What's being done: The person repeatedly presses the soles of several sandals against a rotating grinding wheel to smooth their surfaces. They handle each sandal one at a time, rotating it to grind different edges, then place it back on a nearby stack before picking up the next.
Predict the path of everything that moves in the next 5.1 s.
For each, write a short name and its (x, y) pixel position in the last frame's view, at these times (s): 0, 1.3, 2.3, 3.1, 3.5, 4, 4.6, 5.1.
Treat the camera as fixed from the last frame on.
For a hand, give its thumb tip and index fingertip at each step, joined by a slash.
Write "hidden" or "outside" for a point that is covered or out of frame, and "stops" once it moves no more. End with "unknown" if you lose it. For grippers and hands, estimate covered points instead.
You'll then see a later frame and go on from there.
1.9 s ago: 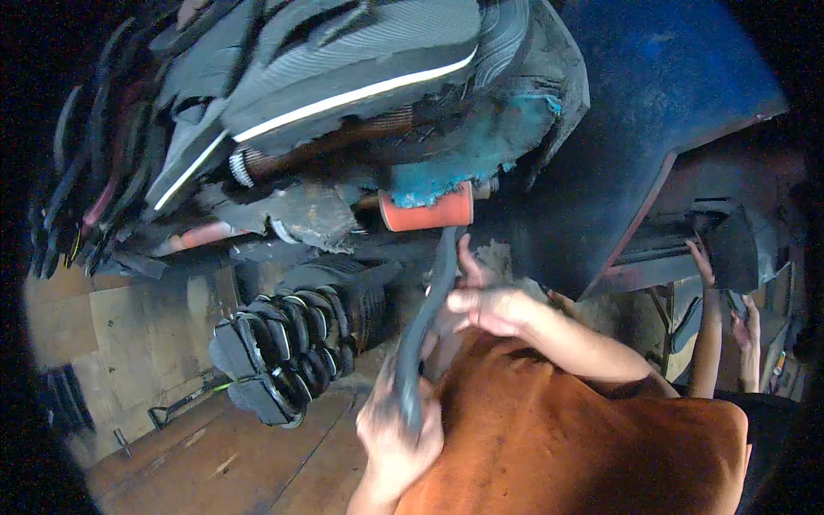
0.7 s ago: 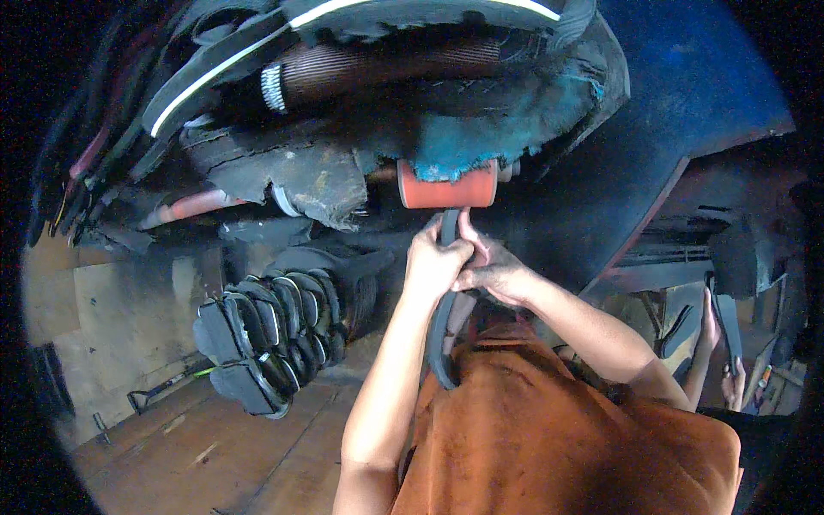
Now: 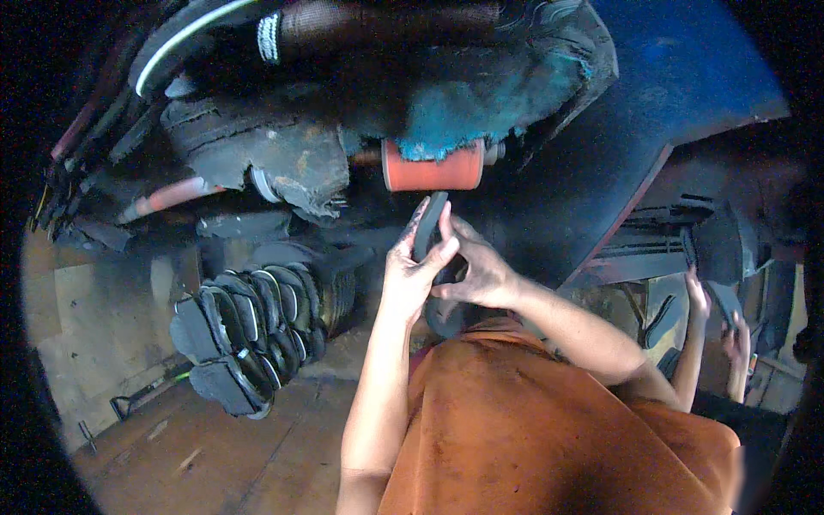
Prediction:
black sandal with brown strap: (440, 264) (442, 243) (443, 229) (451, 231) (442, 224) (447, 217) (405, 239) (418, 227)
left hand: (453, 243)/(438, 207) (447, 237)/(433, 225) (449, 227)/(434, 222) (462, 215)/(441, 231) (457, 220)/(438, 228) (455, 224)/(438, 228) (390, 262)/(378, 248) (425, 224)/(413, 222)
right hand: (436, 288)/(436, 209) (453, 267)/(441, 228) (462, 263)/(441, 225) (464, 269)/(448, 230) (446, 259)/(436, 223) (452, 249)/(443, 222) (454, 210)/(421, 212) (460, 206)/(430, 209)

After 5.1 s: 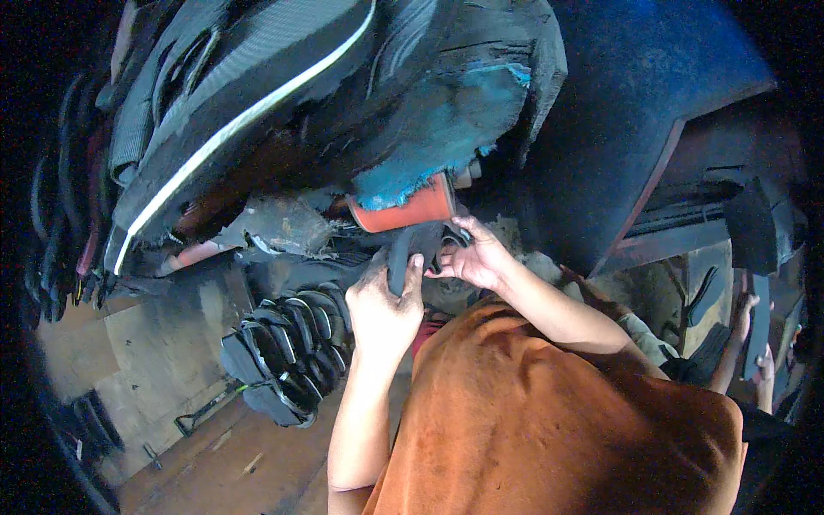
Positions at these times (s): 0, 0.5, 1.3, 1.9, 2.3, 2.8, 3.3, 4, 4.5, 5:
black sandal with brown strap: (417, 250) (424, 248) (412, 277) (415, 310) (415, 286) (429, 297) (435, 290) (445, 283) (426, 286) (452, 298)
left hand: (414, 255)/(405, 252) (412, 254)/(407, 255) (398, 318)/(388, 313) (402, 359)/(389, 343) (408, 320)/(397, 301) (423, 351)/(404, 325) (454, 349)/(409, 311) (458, 281)/(447, 251) (427, 296)/(404, 269) (432, 250)/(431, 246)
right hand: (461, 217)/(435, 221) (471, 219)/(455, 222) (460, 237)/(437, 239) (456, 258)/(432, 254) (450, 224)/(431, 225) (453, 230)/(433, 232) (446, 301)/(452, 214) (443, 257)/(434, 226) (429, 320)/(432, 222) (440, 277)/(435, 228)

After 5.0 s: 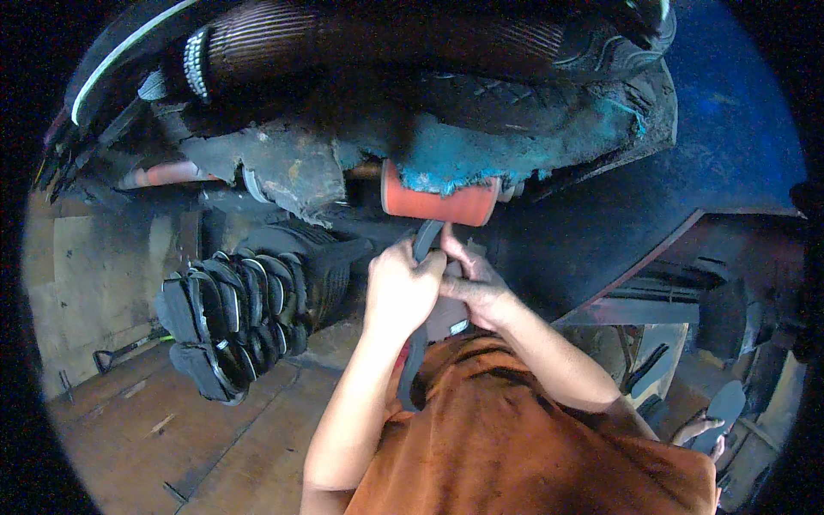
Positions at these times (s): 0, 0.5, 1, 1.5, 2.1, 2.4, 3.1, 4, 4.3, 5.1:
black sandal with brown strap: (435, 309) (447, 307) (440, 283) (424, 257) (427, 260) (425, 252) (432, 256) (410, 304) (386, 342) hidden
left hand: (433, 253)/(429, 249) (439, 261)/(436, 251) (458, 228)/(454, 217) (439, 262)/(427, 240) (449, 275)/(429, 250) (451, 257)/(415, 254) (452, 261)/(433, 254) (389, 307)/(381, 289) (337, 357)/(334, 344) (137, 403)/(141, 367)
right hand: (431, 283)/(432, 232) (430, 296)/(439, 218) (440, 249)/(440, 213) (418, 313)/(420, 247) (430, 290)/(437, 259) (417, 301)/(409, 267) (429, 306)/(420, 260) (420, 353)/(422, 310) (422, 373)/(422, 322) unknown

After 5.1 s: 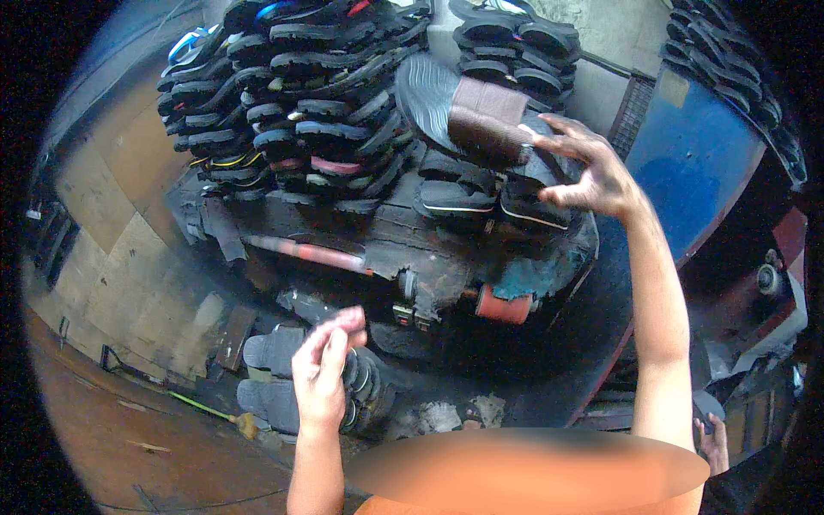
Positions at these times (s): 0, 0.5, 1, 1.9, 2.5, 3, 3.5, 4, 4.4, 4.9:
black sandal with brown strap: (474, 116) (478, 150) (444, 157) stops
black sandal with black strap: (277, 351) (277, 351) (291, 351) (488, 368) (491, 355) (487, 352) (490, 351) (480, 358) (475, 363) (490, 350)
left hand: (338, 334)/(350, 320) (243, 431)/(251, 429) (296, 356)/(302, 331) (467, 357)/(459, 345) (494, 351)/(484, 338) (499, 338)/(487, 344) (501, 339)/(489, 340) (481, 365)/(471, 351) (481, 369)/(468, 344) (496, 341)/(490, 336)
right hand: (542, 207)/(523, 143) (551, 207)/(527, 164) (570, 193)/(566, 150) (467, 397)/(484, 341) (487, 370)/(487, 343) (480, 391)/(483, 349) (480, 378)/(483, 351) (469, 396)/(490, 357) (494, 348)/(491, 334) (508, 344)/(493, 342)

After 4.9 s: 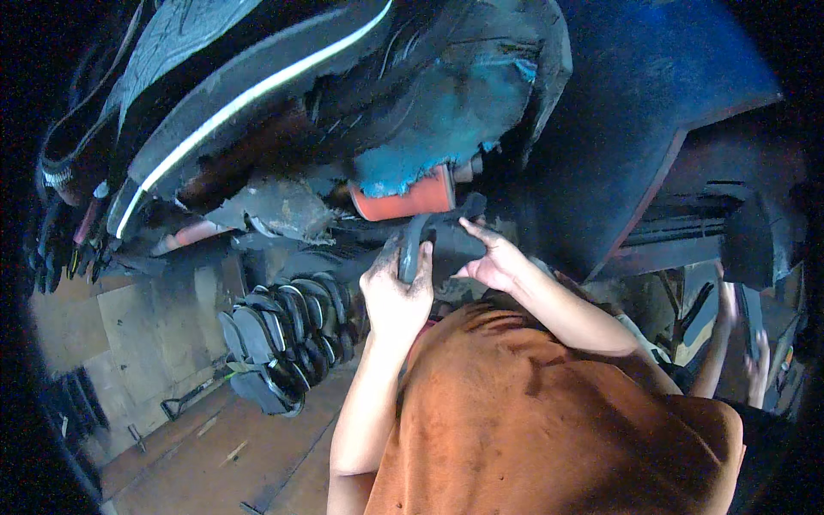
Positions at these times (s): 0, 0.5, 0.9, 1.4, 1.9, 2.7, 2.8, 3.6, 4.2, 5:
black sandal with black strap: (435, 242) (424, 250) (442, 242) (416, 251) (428, 249) (417, 285) (419, 318) (422, 313) (441, 303) (428, 256)
left hand: (424, 249)/(414, 240) (400, 263)/(391, 257) (430, 248)/(418, 233) (406, 280)/(388, 257) (417, 272)/(405, 241) (400, 339)/(376, 296) (401, 384)/(379, 352) (428, 243)/(425, 221) (441, 244)/(430, 215) (424, 235)/(411, 251)
right hand: (462, 220)/(442, 219) (450, 222)/(435, 218) (469, 219)/(447, 226) (438, 225)/(428, 218) (450, 219)/(437, 218) (440, 240)/(432, 213) (431, 277)/(441, 218) (416, 313)/(416, 240) (437, 311)/(428, 240) (427, 310)/(414, 263)

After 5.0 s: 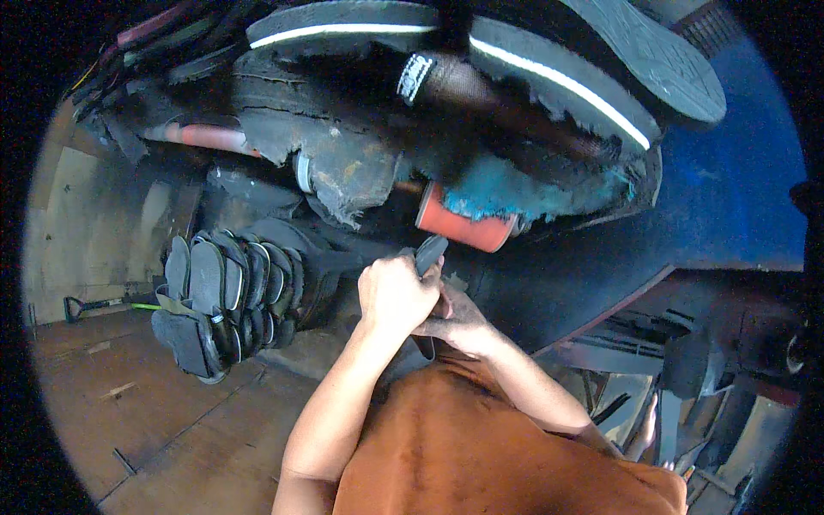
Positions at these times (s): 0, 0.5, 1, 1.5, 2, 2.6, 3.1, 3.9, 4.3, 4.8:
black sandal with black strap: (430, 281) (444, 291) (435, 271) (437, 264) (435, 259) (439, 260) (449, 263) (416, 263) (419, 268) (420, 278)
left hand: (438, 261)/(415, 269) (454, 261)/(449, 250) (449, 260)/(434, 257) (449, 264)/(439, 254) (450, 261)/(435, 257) (453, 268)/(437, 261) (458, 276)/(446, 264) (427, 272)/(422, 253) (415, 273)/(403, 275) (412, 296)/(407, 286)
right hand: (409, 330)/(409, 282) (436, 315)/(436, 266) (424, 309)/(433, 267) (430, 307)/(432, 262) (427, 308)/(432, 267) (434, 299)/(437, 261) (441, 280)/(446, 250) (444, 246)/(422, 243) (455, 262)/(428, 262) (461, 264)/(427, 262)

